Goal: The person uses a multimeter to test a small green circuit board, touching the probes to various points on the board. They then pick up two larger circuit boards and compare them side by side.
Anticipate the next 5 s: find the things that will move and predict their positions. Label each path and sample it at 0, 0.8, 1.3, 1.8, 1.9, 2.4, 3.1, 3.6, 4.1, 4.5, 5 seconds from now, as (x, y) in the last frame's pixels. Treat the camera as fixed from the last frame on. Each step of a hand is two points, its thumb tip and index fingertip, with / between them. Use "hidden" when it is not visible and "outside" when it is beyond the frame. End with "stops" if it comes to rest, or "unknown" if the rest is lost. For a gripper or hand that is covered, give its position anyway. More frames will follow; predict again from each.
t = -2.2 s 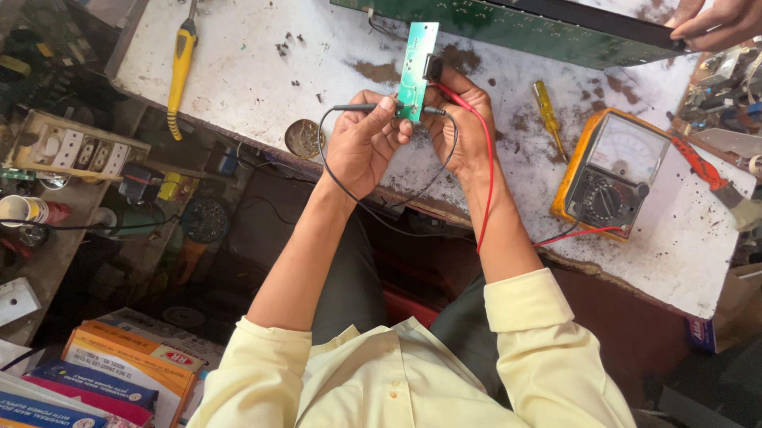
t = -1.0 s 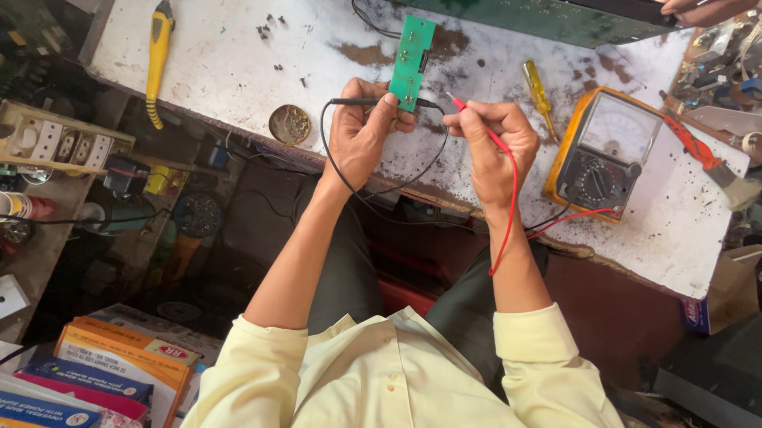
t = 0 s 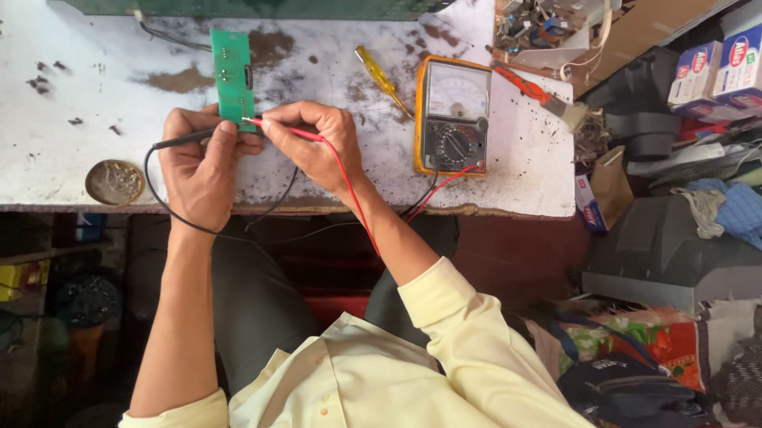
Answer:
small green circuit board: (233, 80) (254, 82) (258, 80) (257, 82) (254, 80) (253, 84) (258, 84) (256, 80) (235, 84) (247, 83) (253, 84)
red multimeter probe: (283, 127) (305, 128) (308, 127) (336, 115) (327, 123) (319, 123) (312, 128) (313, 125) (290, 130) (300, 131) (327, 110)
black multimeter probe: (188, 138) (216, 134) (217, 130) (206, 131) (204, 131) (210, 133) (215, 135) (214, 136) (187, 142) (201, 140) (203, 136)
left hand: (231, 123)/(222, 126) (252, 123)/(247, 127) (252, 122)/(250, 125) (242, 121)/(241, 124) (239, 122)/(240, 122) (243, 124)/(245, 121) (249, 125)/(248, 126) (251, 123)/(248, 124) (229, 129)/(221, 131) (241, 126)/(238, 126) (239, 124)/(236, 126)
right hand: (271, 125)/(269, 120) (289, 123)/(287, 119) (291, 123)/(291, 117) (312, 102)/(304, 89) (292, 115)/(293, 100) (294, 120)/(291, 111) (300, 122)/(298, 118) (301, 120)/(297, 117) (277, 126)/(276, 123) (290, 126)/(286, 121) (298, 115)/(293, 95)

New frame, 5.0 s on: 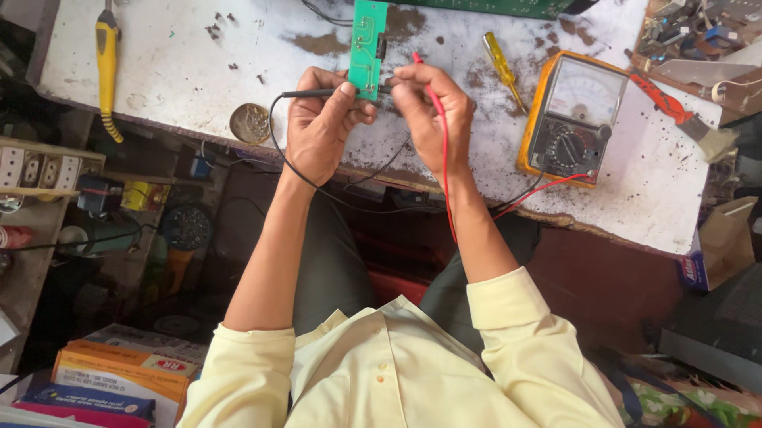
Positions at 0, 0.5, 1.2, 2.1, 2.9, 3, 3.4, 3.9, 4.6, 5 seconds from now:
small green circuit board: (367, 50) (342, 42) (340, 44) (334, 65) (350, 62) stops
red multimeter probe: (430, 86) (431, 85) (399, 88) (405, 98) (577, 51) (619, 40) (437, 32) (398, 120) (460, 79) (417, 105)
black multimeter probe: (312, 93) (293, 90) (296, 88) (299, 102) (312, 100) (312, 99) (317, 101) (315, 103) (308, 101) (308, 99)
black cable with barrel plug: (387, 88) (385, 100) (373, 92) (379, 96) (402, 69) (405, 66) (417, 53) stops
left hand: (345, 86)/(342, 88) (327, 77)/(327, 80) (299, 76)/(319, 73) (328, 92)/(329, 96) (338, 95)/(337, 100) (339, 96)/(338, 100) (344, 96)/(341, 101) (345, 98)/(342, 102) (337, 94)/(336, 100) (335, 92)/(334, 98)
right hand: (401, 86)/(400, 66) (396, 80)/(394, 66) (369, 96)/(367, 85) (378, 101)/(381, 87) (574, 21)/outside (524, 16)/outside (423, 56)/(418, 38) (384, 113)/(388, 97) (439, 64)/(437, 63) (401, 95)/(406, 83)

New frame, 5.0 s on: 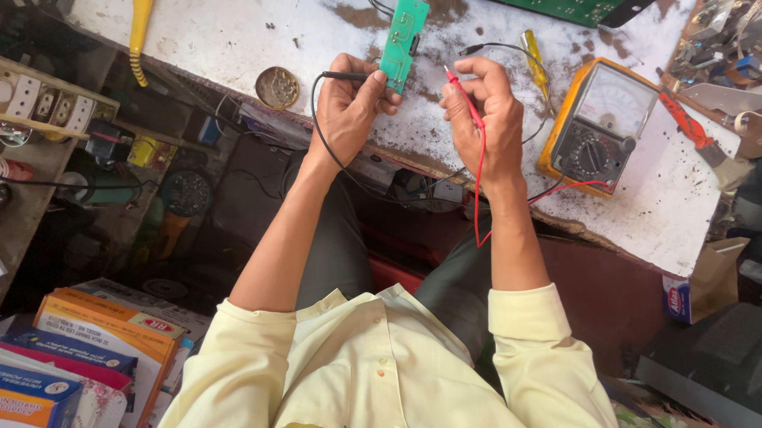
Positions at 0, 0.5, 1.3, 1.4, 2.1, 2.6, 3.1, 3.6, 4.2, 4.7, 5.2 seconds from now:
small green circuit board: (402, 45) (390, 42) (385, 39) stops
red multimeter probe: (464, 97) (486, 51) (472, 89) (474, 87) (486, 114) (472, 140) (504, 160) (491, 155) (480, 158) (476, 157) (480, 151)
black multimeter probe: (350, 75) (352, 81) (384, 94) (388, 86) (406, 104) (396, 118) (408, 132) (408, 146) (405, 149) stops
black cable with barrel plug: (472, 50) (467, 51) (453, 76) (453, 78) (460, 97) (448, 113) (444, 117) (449, 124) (448, 128) (444, 130) (437, 130)
left hand: (379, 72)/(376, 78) (380, 74)/(374, 77) (401, 89)/(398, 68) (401, 87)/(402, 67) (426, 103)/(426, 78) (432, 114)/(429, 99) (442, 127)/(432, 117) (447, 133)/(438, 123) (443, 137)/(436, 129) (438, 140)/(431, 132) (430, 139)/(419, 133)
right hand: (451, 85)/(457, 73) (468, 59)/(472, 40) (449, 85)/(456, 74) (448, 85)/(456, 74) (460, 111)/(463, 98) (445, 129)/(451, 122) (496, 148)/(500, 129) (485, 143)/(473, 138) (475, 143)/(463, 138) (469, 143)/(454, 140) (475, 135)/(459, 133)

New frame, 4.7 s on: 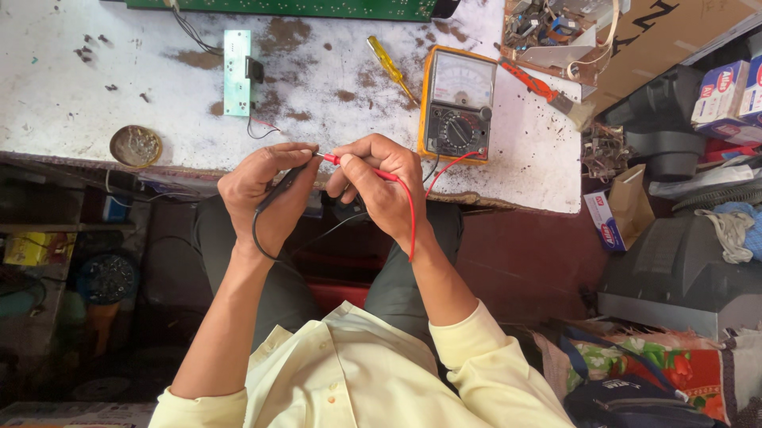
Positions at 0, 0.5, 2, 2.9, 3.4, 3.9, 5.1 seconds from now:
small green circuit board: (237, 73) (237, 73) (246, 95) (256, 82) stops
red multimeter probe: (360, 168) (360, 162) (329, 118) (307, 107) (295, 103) (305, 112) (297, 111)
black multimeter probe: (287, 181) (287, 181) (237, 142) (232, 148) (236, 147) (233, 150) (257, 165)
black cable with barrel plug: (314, 152) (314, 153) (290, 114) (273, 115) (270, 118) (276, 118) (264, 113)
left hand: (318, 162)/(306, 157) (313, 163)/(299, 160) (258, 130)/(241, 123) (263, 123)/(257, 105) (259, 122)/(253, 103) (249, 132)/(226, 99) (252, 129)/(251, 115)
right hand: (347, 157)/(335, 157) (349, 148)/(336, 150) (299, 121)/(302, 110) (281, 122)/(280, 110) (275, 122)/(277, 113) (280, 125)/(281, 114) (268, 117)/(270, 109)

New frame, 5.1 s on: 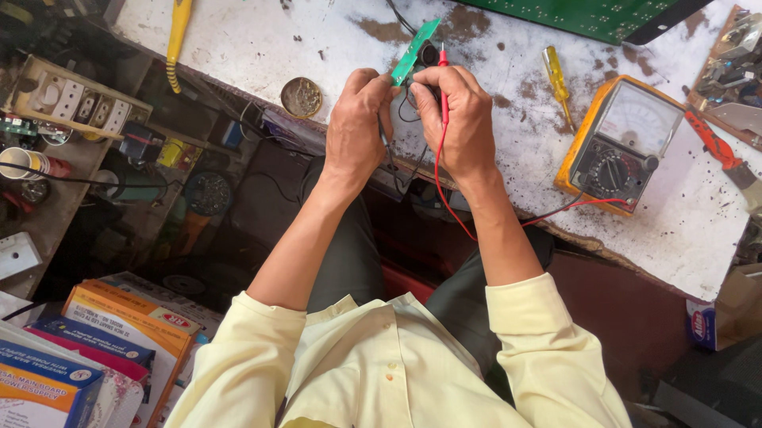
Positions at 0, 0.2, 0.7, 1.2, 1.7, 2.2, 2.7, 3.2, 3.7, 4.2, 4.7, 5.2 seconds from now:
small green circuit board: (414, 51) (412, 50) (413, 51) (417, 51) (411, 52) (411, 52) (405, 52) (405, 50) (405, 50) (406, 41) (401, 41) (395, 34)
red multimeter probe: (444, 87) (442, 84) (444, 85) (448, 88) (448, 93) (444, 94) (438, 99) (437, 97) (439, 99) (453, 92) (426, 74) (415, 62)
black multimeter probe: (382, 128) (384, 130) (387, 132) (392, 134) (361, 116) (328, 86) (358, 111) (381, 120) (383, 121) (389, 130) (390, 124) hidden
black cable with barrel plug: (412, 80) (410, 78) (411, 81) (416, 84) (414, 87) (411, 90) (406, 93) (403, 94) (402, 97) (403, 89) (402, 91) hidden
left hand: (391, 92)/(394, 78) (392, 97)/(395, 81) (390, 105)/(396, 83) (393, 103)/(400, 84) (365, 108)/(361, 68) (364, 69)/(369, 64) (385, 94)/(370, 88) (399, 108)/(387, 95) (401, 107)/(391, 94) (391, 118)/(398, 95) (385, 120)/(394, 92) (377, 109)/(385, 87)
right hand: (414, 85)/(419, 77) (413, 84)/(416, 77) (415, 83)/(417, 78) (419, 86)/(422, 81) (419, 92)/(425, 85) (416, 98)/(422, 90) (411, 105)/(415, 92) (411, 105)/(413, 93) (417, 99)/(416, 89) (434, 82)/(431, 65) (411, 74)/(416, 69) (395, 59)/(407, 66)

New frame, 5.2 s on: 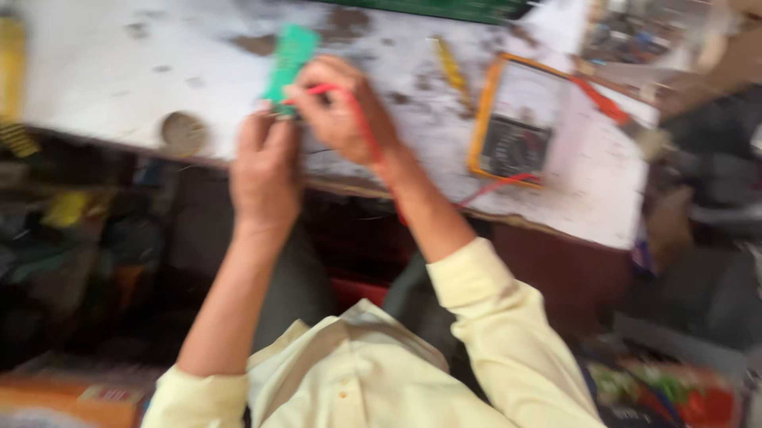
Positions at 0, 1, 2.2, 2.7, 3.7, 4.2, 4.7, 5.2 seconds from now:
small green circuit board: (289, 65) (300, 69) (308, 70) (278, 80) (257, 99) stops
red multimeter probe: (314, 90) (334, 95) (363, 75) (440, 57) (389, 276) hidden hidden hidden
black multimeter probe: hidden hidden (257, 102) (214, 114) (322, 258) hidden hidden hidden
black cable with barrel plug: hidden hidden (323, 82) (392, 109) hidden hidden hidden hidden
yellow soldering iron: (11, 69) (11, 69) (11, 69) (11, 69) (11, 69) (32, 136) (114, 234) (390, 262)
left hand: (290, 141)/(292, 118) (305, 138)/(302, 116) (290, 79)/(297, 62) (261, 74)/(281, 55) (325, 224)/(311, 188) (49, 123)/(23, 115) (163, 248)/(147, 252) (278, 192)/(266, 163)
right hand: (293, 91)/(308, 95) (317, 96)/(314, 84) (340, 104)/(325, 82) (397, 70)/(406, 62) (426, 286)/(406, 271) (362, 268)/(359, 254) (284, 276)/(265, 246) (369, 245)/(385, 240)

